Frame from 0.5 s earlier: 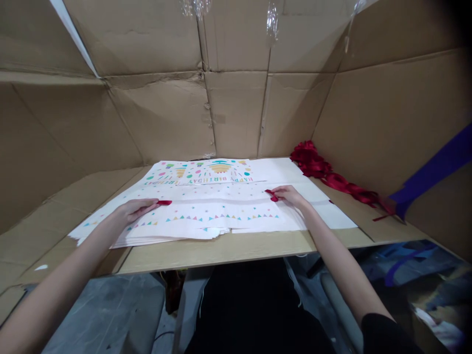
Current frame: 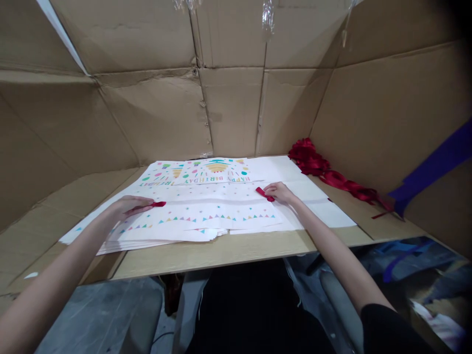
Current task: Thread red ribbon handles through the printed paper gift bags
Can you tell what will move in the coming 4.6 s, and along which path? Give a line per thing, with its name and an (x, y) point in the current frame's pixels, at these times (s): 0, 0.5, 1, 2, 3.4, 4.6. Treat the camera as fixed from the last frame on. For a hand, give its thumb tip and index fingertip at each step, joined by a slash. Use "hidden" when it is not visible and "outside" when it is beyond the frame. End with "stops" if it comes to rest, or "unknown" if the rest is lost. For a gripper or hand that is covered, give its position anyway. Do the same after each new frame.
left hand: (150, 202)/(151, 200) (149, 203)/(151, 200) (150, 203)/(152, 200) (142, 202)/(145, 199) (184, 215)/(186, 206) (187, 219)/(182, 206)
right hand: (265, 195)/(264, 191) (263, 193)/(263, 193) (265, 195)/(260, 198) (266, 210)/(259, 193) (261, 194)/(267, 195) (266, 196)/(271, 195)

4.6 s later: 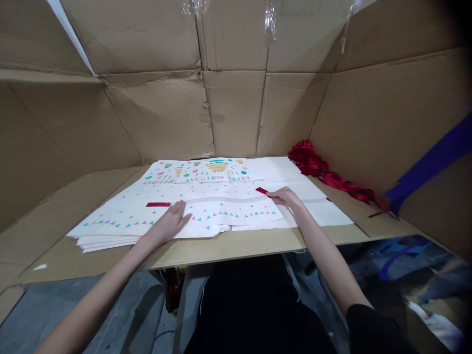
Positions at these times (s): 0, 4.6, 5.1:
birthday-print paper bag: (209, 197) (180, 197) (183, 195)
red ribbon handle: (158, 205) (110, 205) (120, 205)
left hand: (190, 216)/(185, 203) (98, 204)/(97, 203) unknown
right hand: (266, 195)/(271, 194) (238, 208)/(241, 208) (240, 198)/(243, 197)

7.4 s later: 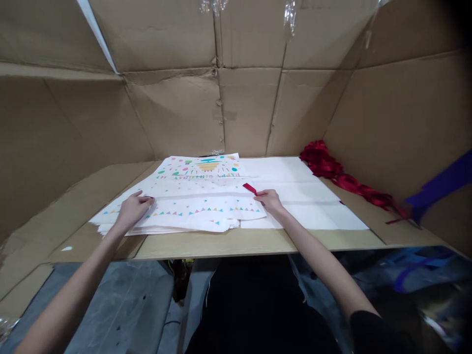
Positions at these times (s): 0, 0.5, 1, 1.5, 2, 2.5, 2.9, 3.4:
red ribbon handle: (149, 199) (147, 199) (143, 199) (140, 198) (141, 198) (143, 197) (250, 191) (140, 195)
left hand: (151, 199)/(152, 201) (150, 194)/(137, 197) (140, 194)/(139, 196) (128, 197)/(129, 194) (129, 196)/(130, 195) unknown
right hand: (252, 198)/(256, 195) (254, 199)/(258, 192) (255, 202)/(256, 193) (255, 195)/(257, 195) (254, 203)/(258, 195) (256, 206)/(259, 196) (253, 206)/(254, 192) (279, 248)/(268, 214)

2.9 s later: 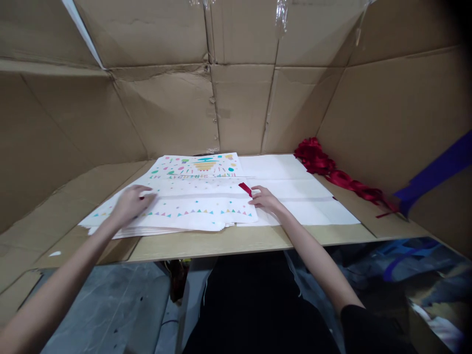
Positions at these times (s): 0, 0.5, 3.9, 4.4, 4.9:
birthday-print paper bag: (194, 191) (188, 189) (156, 193) stops
plain white paper bag: (289, 186) (289, 186) (239, 192) (271, 192) (267, 192)
red ribbon handle: (246, 189) (175, 194) stops
left hand: (156, 196)/(153, 191) (206, 226)/(204, 197) (198, 190)/(189, 189) unknown
right hand: (249, 203)/(250, 190) (275, 244)/(263, 211) unknown

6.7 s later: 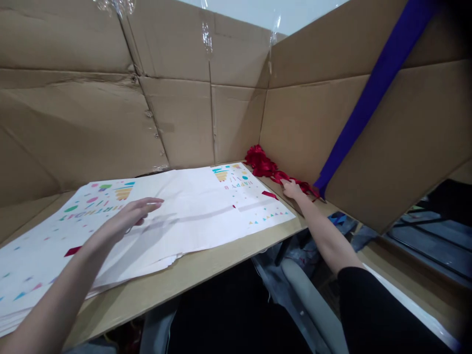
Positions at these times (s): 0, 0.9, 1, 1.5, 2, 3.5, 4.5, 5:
long red satin ribbon: (294, 186) (253, 191) (254, 192) (258, 196) (239, 200) (209, 213) (193, 179) (202, 195)
left hand: (161, 206)/(163, 203) (207, 174)/(206, 177) (199, 171)/(200, 170) (113, 153)/(120, 153) (222, 187)/(219, 178) (146, 168)/(146, 165) unknown
right hand: (285, 190)/(281, 180) (210, 190)/(204, 191) (214, 192)/(210, 194) (270, 178)/(270, 182) (213, 180)/(220, 184) (254, 222)/(251, 223) (287, 161)/(287, 164) unknown

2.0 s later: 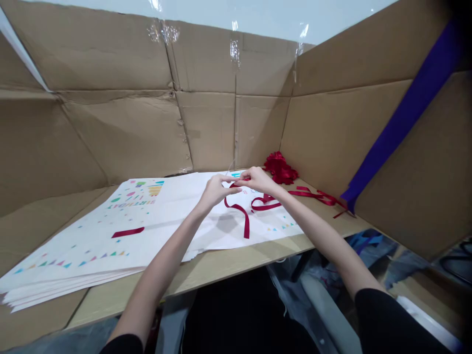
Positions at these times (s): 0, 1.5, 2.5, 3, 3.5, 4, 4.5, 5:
long red satin ribbon: (258, 205) (230, 215) (213, 182) (222, 197) (237, 224) (232, 221) (231, 221) (227, 221)
left hand: (243, 190)/(240, 182) (178, 169)/(178, 166) unknown
right hand: (234, 183)/(241, 188) (272, 228)/(269, 229) (310, 169)/(309, 172) unknown

